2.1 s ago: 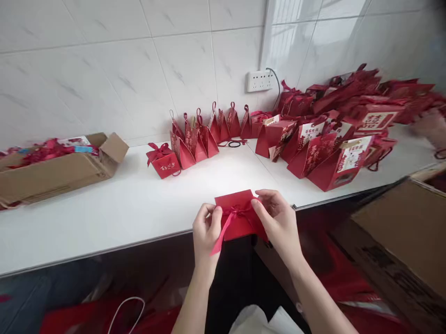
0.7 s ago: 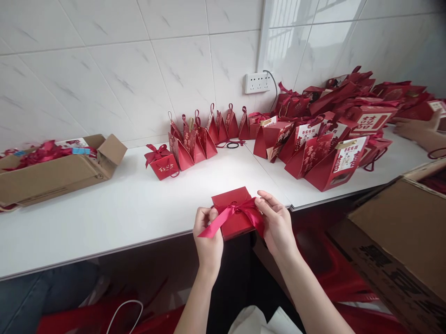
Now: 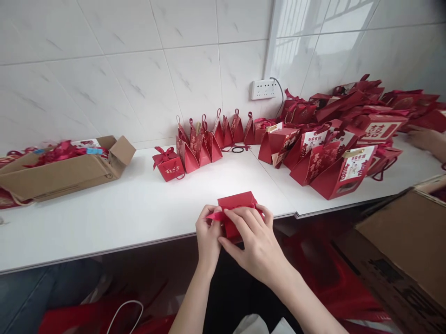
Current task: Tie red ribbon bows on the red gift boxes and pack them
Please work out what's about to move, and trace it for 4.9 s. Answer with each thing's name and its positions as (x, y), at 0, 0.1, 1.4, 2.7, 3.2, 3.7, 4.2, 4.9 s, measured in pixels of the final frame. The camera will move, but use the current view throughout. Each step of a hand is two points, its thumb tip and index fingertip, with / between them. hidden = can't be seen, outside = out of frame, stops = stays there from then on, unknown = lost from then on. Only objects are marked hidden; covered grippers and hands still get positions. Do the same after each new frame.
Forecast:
left hand: (222, 211)/(221, 221) (221, 205)/(220, 218) (237, 209)/(220, 197) (234, 208)/(219, 201) (223, 210)/(224, 215) (222, 212)/(218, 217) (228, 211)/(223, 224) (220, 211)/(220, 214)
right hand: (225, 234)/(224, 217) (225, 230)/(223, 218) (242, 238)/(236, 241) (254, 202)/(257, 211) (259, 203)/(258, 208) (258, 201)/(258, 207) (257, 201)/(257, 207) (262, 200)/(270, 201)

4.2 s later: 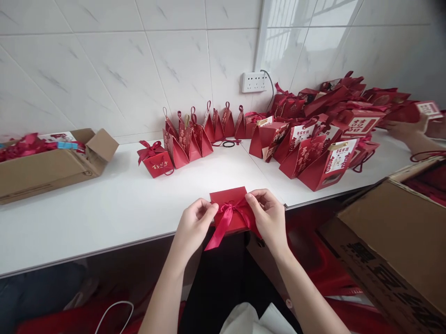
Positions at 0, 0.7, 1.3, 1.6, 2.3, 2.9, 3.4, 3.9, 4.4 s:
left hand: (218, 203)/(213, 217) (210, 204)/(210, 208) (226, 207)/(211, 193) (228, 215)/(207, 192) (232, 213)/(203, 189) (230, 211)/(208, 189) (230, 210)/(210, 189) (196, 201)/(199, 196) (218, 190)/(219, 189)
right hand: (247, 193)/(248, 199) (252, 192)/(260, 193) (250, 190)/(253, 195) (253, 193)/(253, 193) (250, 223)/(256, 217) (260, 223)/(265, 236) (267, 220)/(264, 232) (223, 226)/(225, 203) (233, 219)/(225, 208)

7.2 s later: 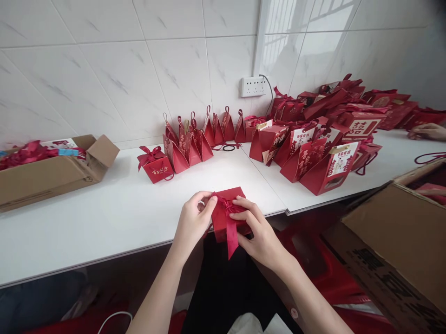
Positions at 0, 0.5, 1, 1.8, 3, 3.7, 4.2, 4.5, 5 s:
left hand: (217, 196)/(216, 200) (216, 197)/(217, 200) (215, 198)/(220, 197) (216, 210)/(212, 216) (216, 215)/(216, 217) (216, 216)/(218, 225) (216, 215)/(220, 220) (211, 216)/(214, 228) (209, 216)/(212, 228)
right hand: (236, 227)/(229, 220) (238, 228)/(230, 220) (238, 229)/(232, 221) (240, 230)/(231, 223) (247, 208)/(244, 208) (249, 207)/(254, 216) (249, 210)/(254, 221) (249, 206)/(255, 218) (248, 204)/(254, 215)

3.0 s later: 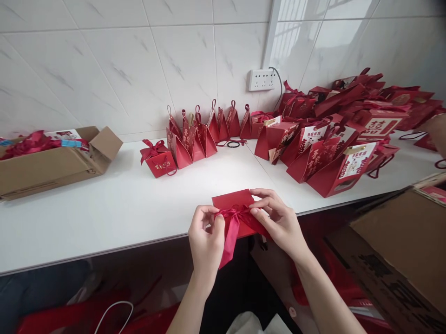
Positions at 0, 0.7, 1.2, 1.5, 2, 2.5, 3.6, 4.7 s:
red gift box with ribbon bow: (235, 214) (236, 218) (235, 216) (235, 216) (234, 217) (235, 217) (265, 252) (418, 329)
left hand: (219, 214)/(219, 216) (219, 216)/(221, 225) (220, 214)/(223, 219) (214, 215)/(217, 227) (212, 214)/(215, 227) (211, 213)/(214, 227) (239, 252)/(245, 249) (359, 329)/(314, 323)
right hand: (252, 209)/(249, 208) (254, 207)/(259, 217) (255, 211)/(259, 222) (254, 207)/(260, 219) (254, 204)/(259, 216) (260, 206)/(259, 206) (269, 283)/(285, 207) outside

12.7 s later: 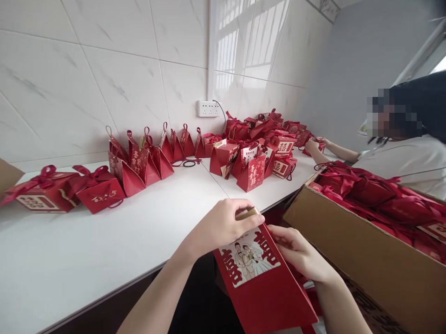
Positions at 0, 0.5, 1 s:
red triangular gift box with wedding couple picture: (262, 276) (269, 271) (269, 262)
left hand: (266, 217)/(260, 226) (247, 183)/(246, 191) (256, 197)/(254, 213)
right hand: (265, 243)/(250, 238) (273, 241)/(259, 231) (278, 240)/(264, 225)

